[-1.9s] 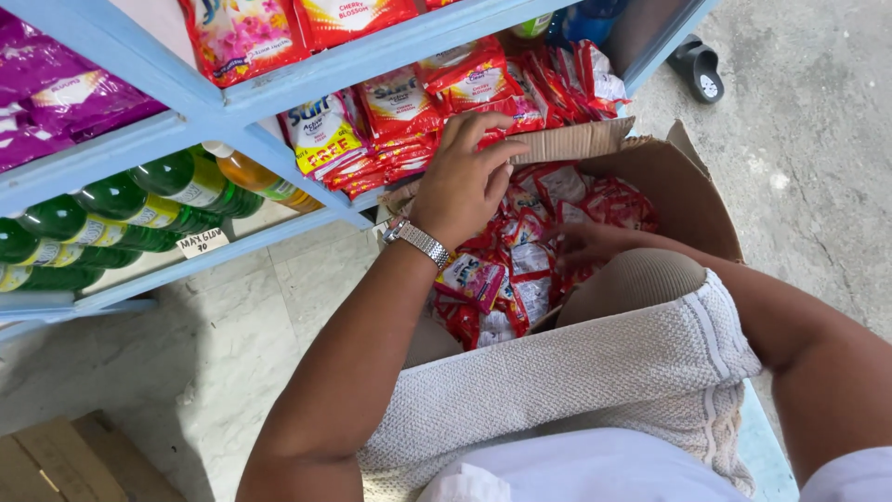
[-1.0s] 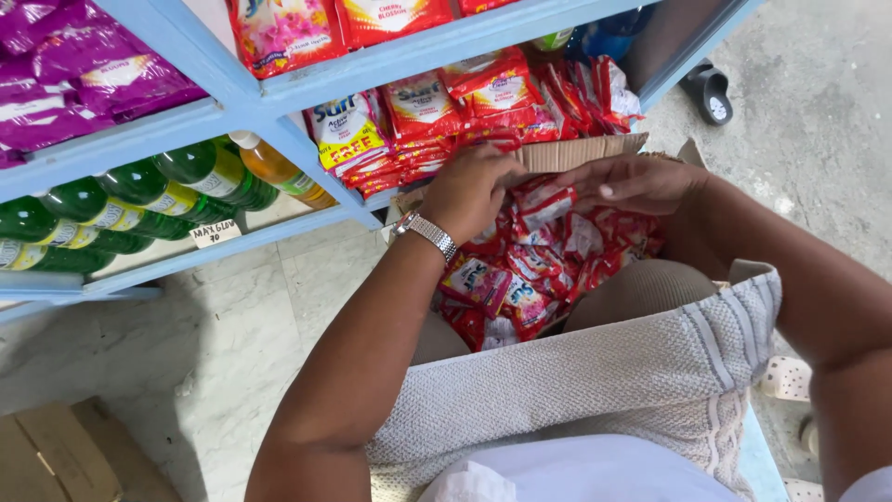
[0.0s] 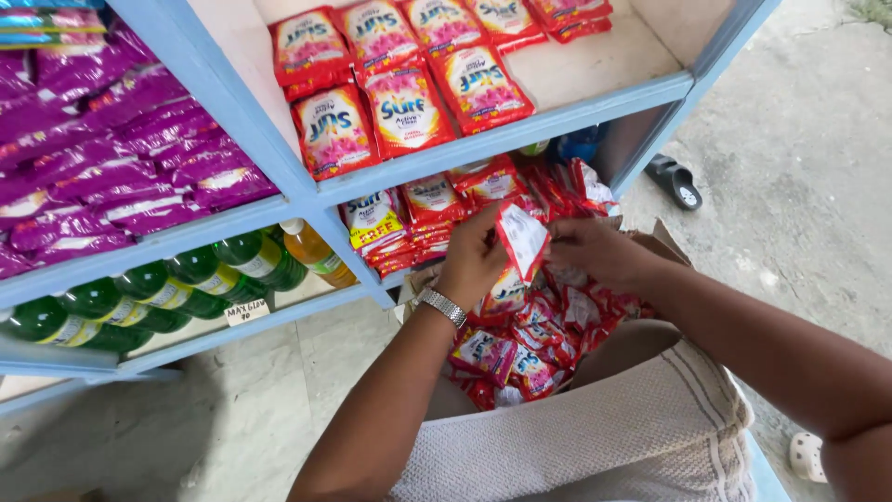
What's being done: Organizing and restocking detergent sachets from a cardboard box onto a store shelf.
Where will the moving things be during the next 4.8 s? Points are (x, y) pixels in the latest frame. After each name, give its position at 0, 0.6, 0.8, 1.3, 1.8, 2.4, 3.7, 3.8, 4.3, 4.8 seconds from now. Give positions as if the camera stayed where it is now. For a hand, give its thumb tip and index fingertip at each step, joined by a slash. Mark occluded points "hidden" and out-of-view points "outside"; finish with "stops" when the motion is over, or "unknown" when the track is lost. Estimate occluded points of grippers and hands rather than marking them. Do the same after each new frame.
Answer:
red Surf detergent sachet strip: (520, 247) (533, 253) (536, 260) (539, 247) (534, 250) (534, 260) (495, 261) (494, 274) (506, 260) (500, 240)
left hand: (515, 240)/(521, 217) (527, 256)/(515, 245) (524, 253)/(512, 217) (526, 249)/(533, 214) (522, 244)/(522, 219) (531, 246)/(529, 217) (508, 247)/(493, 222) (505, 256)/(493, 231) (487, 238)/(488, 220) (481, 223)/(483, 200)
right hand: (547, 251)/(539, 248) (554, 245)/(557, 246) (567, 236)/(569, 221) (570, 240)/(563, 215) (566, 243)/(557, 220) (548, 245)/(548, 236) (514, 277)/(510, 245) (512, 281)/(505, 249) (520, 248)/(522, 243) (527, 260)/(516, 247)

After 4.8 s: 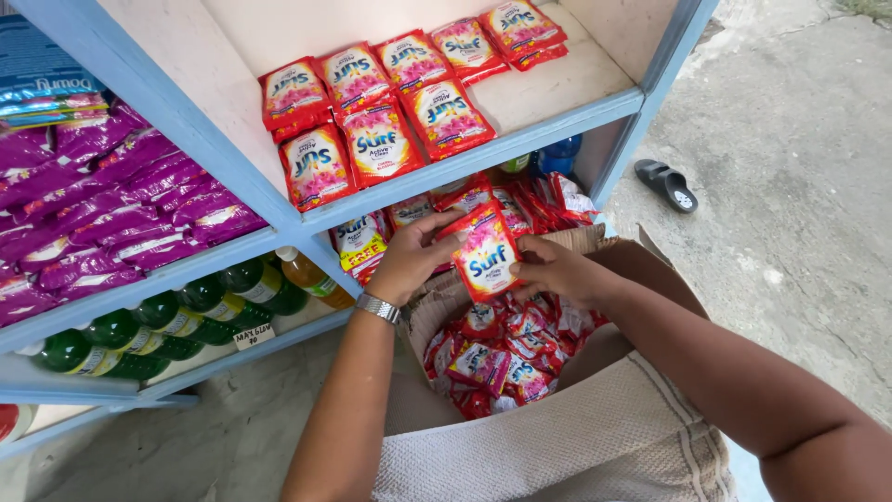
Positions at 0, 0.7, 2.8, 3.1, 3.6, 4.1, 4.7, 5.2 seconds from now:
red Surf detergent sachet strip: (484, 252) (507, 72) hidden hidden hidden hidden hidden hidden
left hand: (461, 238)/(463, 217) (478, 62)/(475, 24) outside outside (503, 487)/outside (494, 280)/(488, 251) (472, 273)/(466, 254) (473, 272)/(468, 254)
right hand: (511, 269)/(502, 258) (547, 95)/(555, 56) (561, 185)/(590, 139) (549, 278)/(532, 253) (576, 300)/(560, 275) (572, 314)/(557, 286) (581, 275)/(575, 265) (601, 278)/(592, 280)

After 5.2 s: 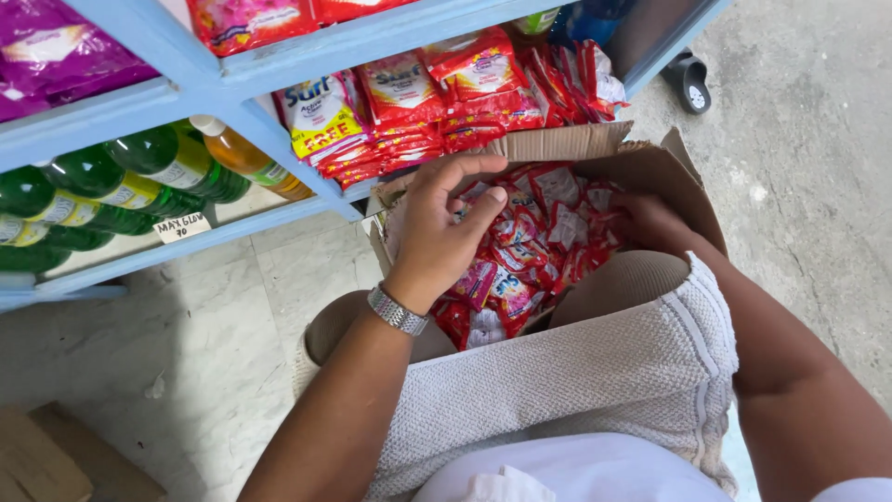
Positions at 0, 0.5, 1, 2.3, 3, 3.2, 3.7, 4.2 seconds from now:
red Surf detergent sachet strip: (605, 223) (596, 180) (522, 193) (505, 188) (484, 193) (485, 187) (500, 204) (496, 190)
left hand: (500, 190)/(497, 164) (509, 196)/(510, 169) (514, 189)/(506, 169) (476, 200)/(487, 200) (454, 163)/(448, 134) (449, 157)/(426, 134) (470, 173)/(457, 130) (470, 169)/(467, 157)
right hand: (613, 202)/(602, 203) (624, 171)/(622, 157) (542, 203)/(528, 129) (514, 153)/(496, 124) (529, 148)/(516, 134) (529, 143)/(534, 131) (529, 162)/(520, 120) (523, 179)/(525, 144)

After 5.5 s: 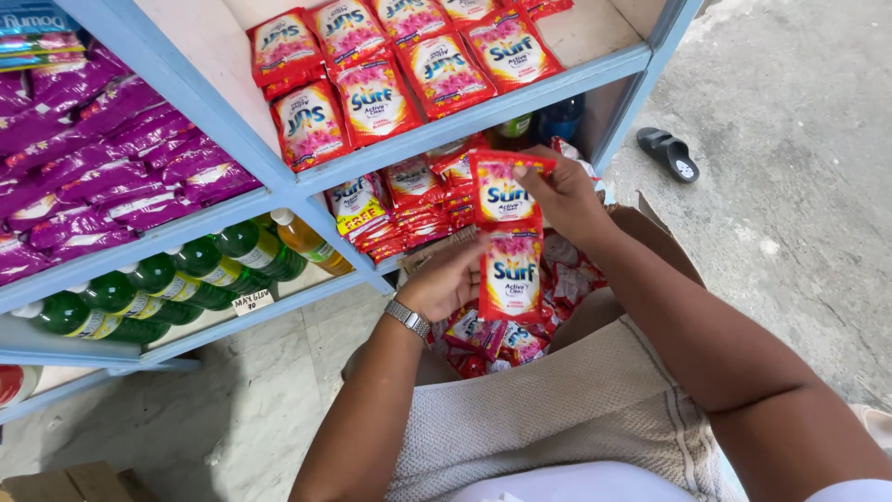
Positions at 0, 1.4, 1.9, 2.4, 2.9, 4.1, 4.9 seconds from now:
red Surf detergent sachet strip: (509, 234) (455, 233) (497, 170) outside (599, 19) hidden hidden
left hand: (488, 244)/(503, 245) (416, 207)/(441, 200) (462, 158)/(465, 150) outside (563, 19)/outside (504, 179)/(522, 138) (465, 209)/(470, 187)
right hand: (517, 173)/(507, 168) (478, 241)/(470, 224) (527, 186)/(515, 157) (606, 24)/outside (612, 39)/outside unknown

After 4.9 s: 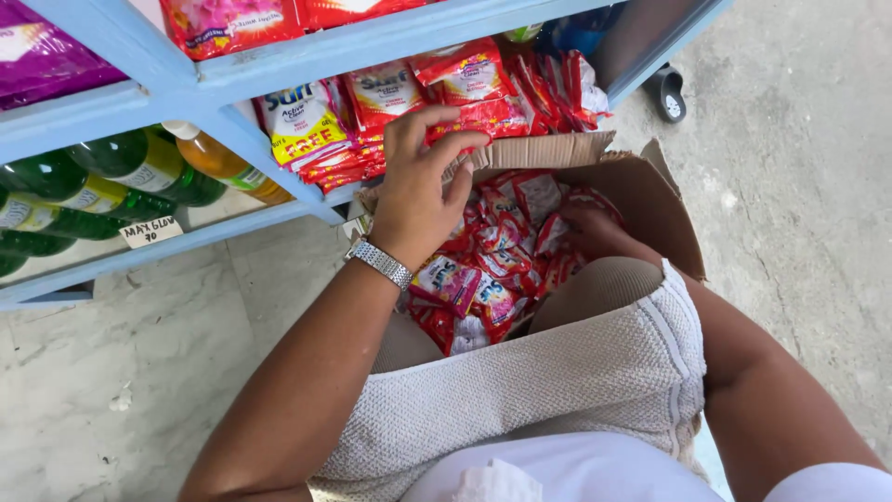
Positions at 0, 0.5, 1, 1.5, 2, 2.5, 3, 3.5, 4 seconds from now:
red Surf detergent sachet strip: hidden hidden hidden (580, 208) (513, 193) (465, 206) (461, 177) (454, 162) (447, 181)
left hand: (468, 166)/(483, 139) (470, 168)/(483, 145) (456, 187)/(469, 163) (464, 192)/(471, 171) (497, 221)/(502, 171) (465, 212)/(464, 195) (453, 176)/(459, 155) (436, 133)/(422, 122) (431, 130)/(414, 124)
right hand: (564, 237)/(551, 221) (570, 226)/(556, 208) (573, 234)/(561, 210) (592, 217)/(585, 194) (539, 198)/(530, 168) (478, 191)/(475, 167) (486, 179)/(488, 149) (491, 132)/(493, 115) (469, 163)/(461, 111)

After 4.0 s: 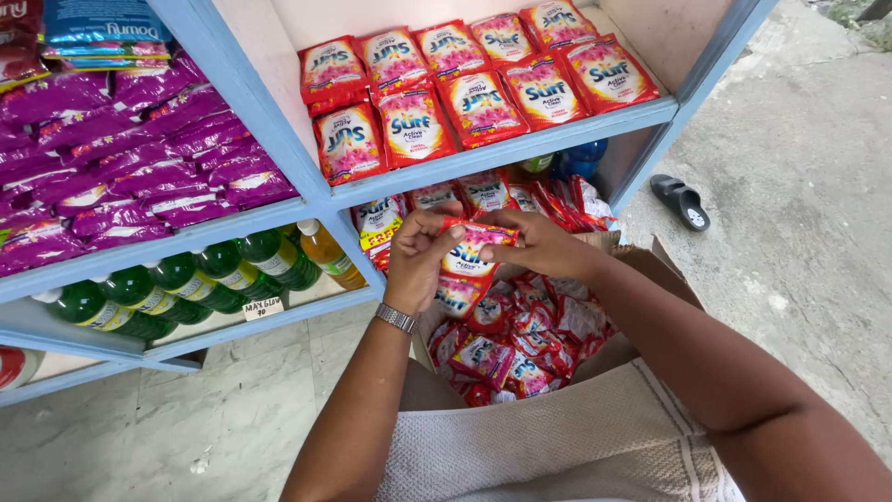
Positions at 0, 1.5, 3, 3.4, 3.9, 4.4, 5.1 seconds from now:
red Surf detergent sachet strip: (470, 265) (482, 249) (486, 234) (493, 260) (495, 247) (530, 252) (485, 238)
left hand: (458, 232)/(446, 229) (474, 239)/(460, 201) (471, 233)/(460, 206) (474, 234)/(468, 212) (496, 254)/(478, 211) (522, 309)/(535, 274) (453, 215)/(488, 214)
right hand: (483, 252)/(478, 219) (513, 220)/(512, 192) (512, 208)/(502, 193) (517, 219)/(500, 205) (504, 232)/(503, 224) (544, 179)/(545, 172) (504, 282)/(492, 256)

